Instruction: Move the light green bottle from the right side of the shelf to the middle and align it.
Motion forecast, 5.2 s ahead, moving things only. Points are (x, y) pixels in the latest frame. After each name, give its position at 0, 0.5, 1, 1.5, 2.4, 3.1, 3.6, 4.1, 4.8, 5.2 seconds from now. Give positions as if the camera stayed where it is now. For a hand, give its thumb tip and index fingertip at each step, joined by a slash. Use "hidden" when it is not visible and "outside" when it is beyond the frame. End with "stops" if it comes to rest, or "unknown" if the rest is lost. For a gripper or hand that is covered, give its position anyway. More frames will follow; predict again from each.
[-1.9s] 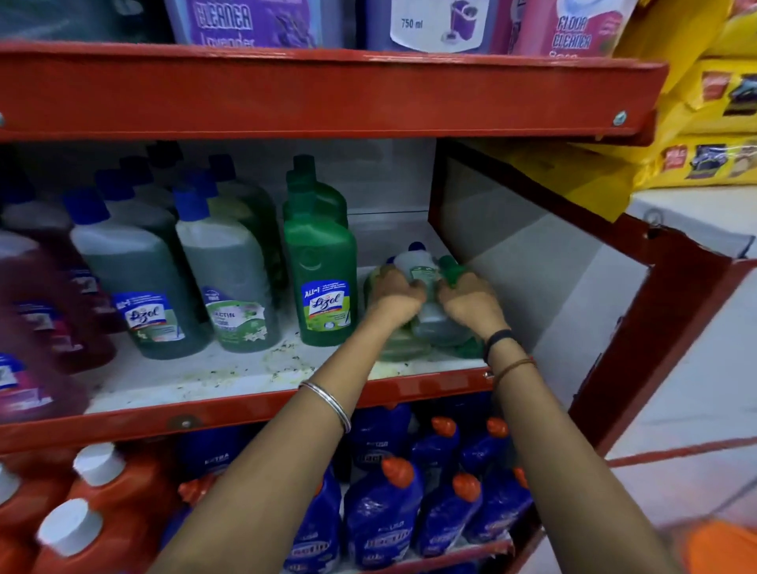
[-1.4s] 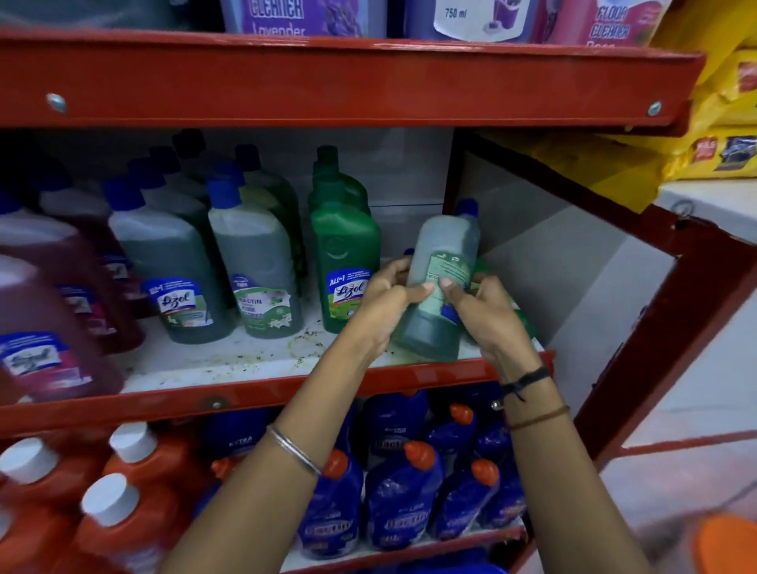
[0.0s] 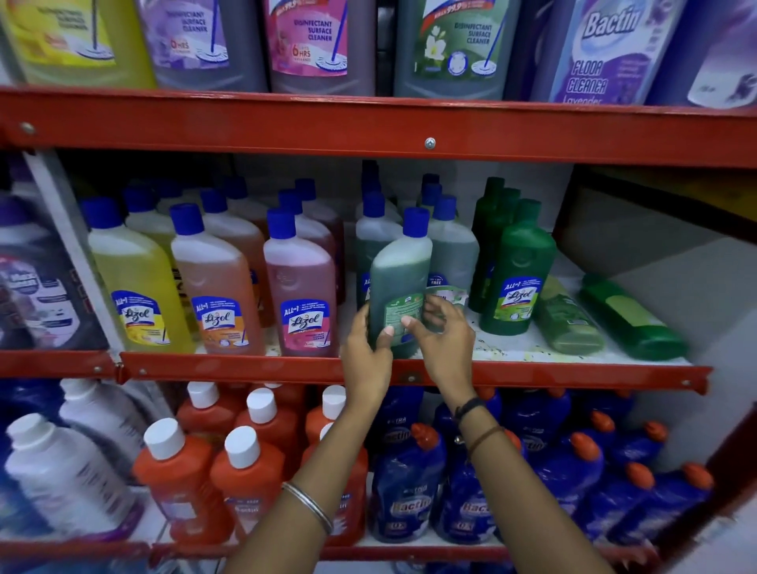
teal Lizol bottle with blue cap: (399, 288) (391, 285) (391, 284) (384, 287) stops
light green Bactin bottle with blue cap: (565, 317) (565, 317) (565, 317) (565, 317) (566, 309) (584, 285) (530, 282) (465, 287) (479, 287) (471, 290)
left hand: (392, 329)/(375, 302) (384, 364)/(386, 321) (373, 326)/(371, 293) (372, 350)/(356, 308) (575, 330)/(566, 327) (594, 335)/(586, 299) (524, 355)/(496, 296) (456, 341)/(437, 298) (476, 371)/(481, 326) (454, 353)/(438, 305)
right hand: (405, 319)/(423, 297) (403, 293)/(388, 305) (398, 317)/(404, 301) (411, 307)/(407, 296) (589, 313)/(593, 323) (589, 301)/(586, 301) (533, 327)/(556, 300) (471, 330)/(488, 301) (489, 307)/(479, 299) (504, 317)/(498, 306)

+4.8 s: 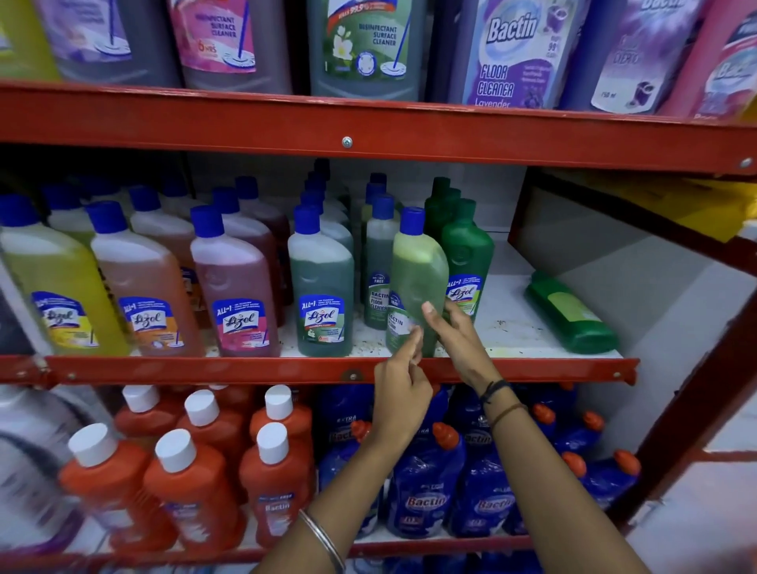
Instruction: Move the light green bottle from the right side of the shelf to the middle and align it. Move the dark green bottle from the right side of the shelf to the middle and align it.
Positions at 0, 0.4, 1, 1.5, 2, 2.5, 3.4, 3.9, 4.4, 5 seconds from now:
light green Bactin bottle with blue cap: (416, 285) (410, 288) (396, 285) stops
dark green Lizol bottle with green cap: (571, 312) (571, 312) (571, 312) (571, 312) (563, 313) (560, 290) (484, 291) (524, 292) (475, 289) (478, 288)
left hand: (410, 368)/(416, 324) (390, 350)/(377, 303) (384, 365)/(368, 302) (489, 331)/(496, 291) (564, 318)/(555, 323) (537, 325)/(521, 288) (460, 350)/(450, 304) (488, 360)/(500, 322) (450, 341)/(439, 300) (456, 364)/(445, 307)
right hand: (421, 304)/(418, 297) (437, 314)/(436, 303) (425, 308)/(402, 306) (542, 282)/(527, 282) (568, 306)/(573, 314) (550, 313)/(568, 297) (486, 326)/(507, 303) (512, 307)/(507, 302) (483, 298)/(485, 284) (492, 323)/(498, 302)

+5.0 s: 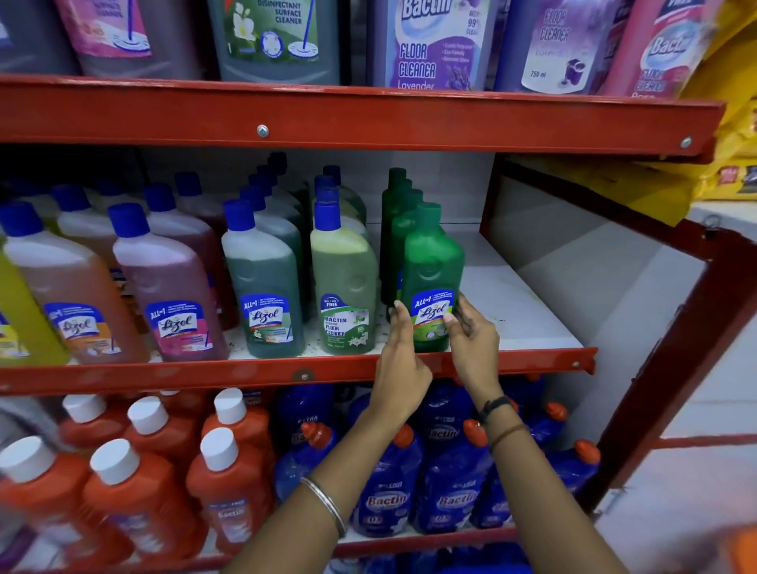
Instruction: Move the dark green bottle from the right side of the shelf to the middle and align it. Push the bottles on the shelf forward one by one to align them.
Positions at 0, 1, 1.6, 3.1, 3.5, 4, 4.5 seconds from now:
left hand: (407, 360)/(395, 302) (380, 357)/(380, 312) (327, 369)/(313, 297) (243, 366)/(220, 292) (193, 366)/(200, 319) (106, 335)/(131, 305) (135, 340)/(129, 315)
right hand: (446, 317)/(454, 294) (459, 326)/(464, 311) (370, 318)/(379, 286) (298, 330)/(304, 301) (257, 338)/(282, 315) (179, 345)/(208, 307) (165, 339)/(205, 310)

